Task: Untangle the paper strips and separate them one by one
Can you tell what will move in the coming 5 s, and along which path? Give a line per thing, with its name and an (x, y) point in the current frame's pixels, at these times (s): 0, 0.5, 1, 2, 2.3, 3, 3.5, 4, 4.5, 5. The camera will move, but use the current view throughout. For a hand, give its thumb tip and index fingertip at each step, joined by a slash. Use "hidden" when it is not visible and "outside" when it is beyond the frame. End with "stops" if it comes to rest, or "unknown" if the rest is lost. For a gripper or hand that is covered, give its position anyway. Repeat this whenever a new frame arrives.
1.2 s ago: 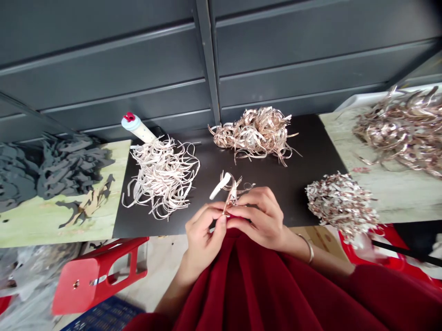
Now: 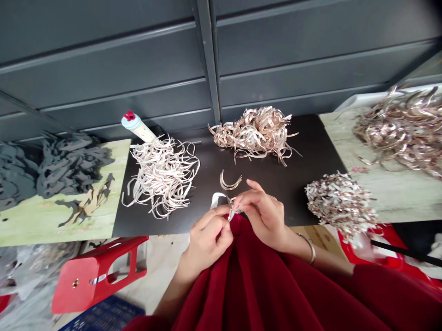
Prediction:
white and rose-gold paper strip: (227, 204) (227, 199) (228, 201) (233, 217) (233, 210) (200, 196) (229, 194) (216, 191) (209, 206) (207, 211)
left hand: (223, 223)/(229, 234) (223, 219)/(224, 233) (228, 221)/(230, 232) (229, 231)/(234, 242) (227, 233)/(233, 243) (196, 219)/(197, 229) (212, 220)/(218, 228) (207, 201)/(211, 189) (211, 212)/(219, 204) (220, 215)/(217, 201)
right hand: (243, 203)/(239, 210) (253, 196)/(237, 208) (241, 207)/(232, 210) (242, 205)/(242, 206) (243, 193)/(245, 196) (236, 203)/(233, 204) (237, 182)/(221, 192) (225, 211)/(222, 218) (227, 218)/(225, 227) (228, 218)/(230, 204)

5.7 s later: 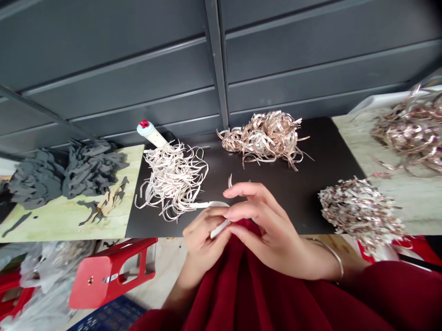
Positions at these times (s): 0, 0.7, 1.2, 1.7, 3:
white and rose-gold paper strip: (221, 226) (230, 235) (228, 234) (233, 234) (219, 216)
left hand: (231, 223)/(232, 223) (229, 230)/(240, 236) (232, 228)/(241, 230) (236, 231)/(243, 231) (223, 218)/(225, 215)
right hand: (239, 224)/(225, 220) (243, 226)/(214, 218) (243, 226)/(223, 212) (241, 230)/(223, 210) (246, 216)/(249, 223)

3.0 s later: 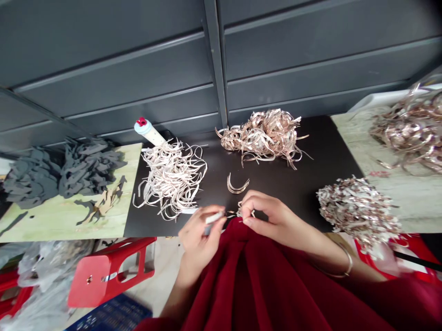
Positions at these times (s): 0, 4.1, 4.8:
right hand: (244, 218)/(247, 224) (262, 213)/(260, 212) (253, 201)/(250, 203)

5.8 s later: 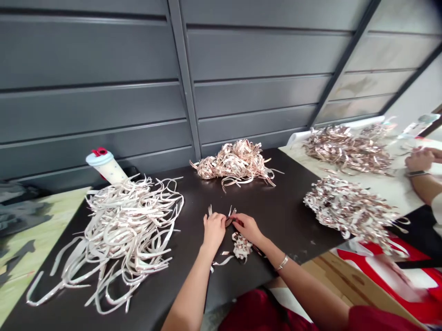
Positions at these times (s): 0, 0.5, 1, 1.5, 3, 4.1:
white and rose-gold paper strip: (229, 221) (223, 208) (213, 216) (202, 252) (239, 285) (218, 287)
left hand: (223, 217)/(228, 220) (211, 212)/(214, 213) (209, 232)/(206, 234) (221, 234)/(222, 246) (234, 245)/(239, 249) (228, 247)/(231, 263)
right hand: (235, 222)/(229, 218) (236, 214)/(232, 214) (235, 225)/(232, 226) (232, 235)/(228, 242) (235, 240)/(238, 252) (232, 242)/(234, 246)

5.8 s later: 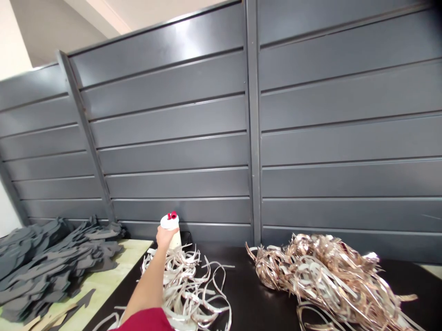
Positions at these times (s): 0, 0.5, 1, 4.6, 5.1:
drink cup with light blue lid: (172, 232) (179, 221) (229, 285) hidden hidden
red lid stopper: (172, 216) (179, 201) (231, 246) hidden hidden
left hand: (178, 229)/(168, 225) (183, 216)/(173, 210) (234, 302)/(226, 258) unknown

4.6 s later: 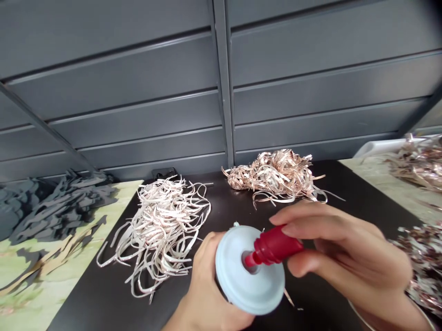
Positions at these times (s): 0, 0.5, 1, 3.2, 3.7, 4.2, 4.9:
white and rose-gold paper strip: hidden hidden hidden hidden (242, 264) (242, 264) (252, 271)
drink cup with light blue lid: (249, 271) (242, 262) (240, 259) (140, 171) (143, 170) (147, 169) (147, 169)
red lid stopper: (275, 246) (251, 244) (244, 244) (131, 158) (135, 158) (139, 158) (139, 158)
left hand: (257, 295)/(241, 240) (252, 285)/(234, 235) (249, 281)/(230, 233) (146, 168)/(133, 167) unknown
right hand: (292, 264)/(285, 241) (268, 252)/(256, 244) (258, 250)/(245, 244) unknown

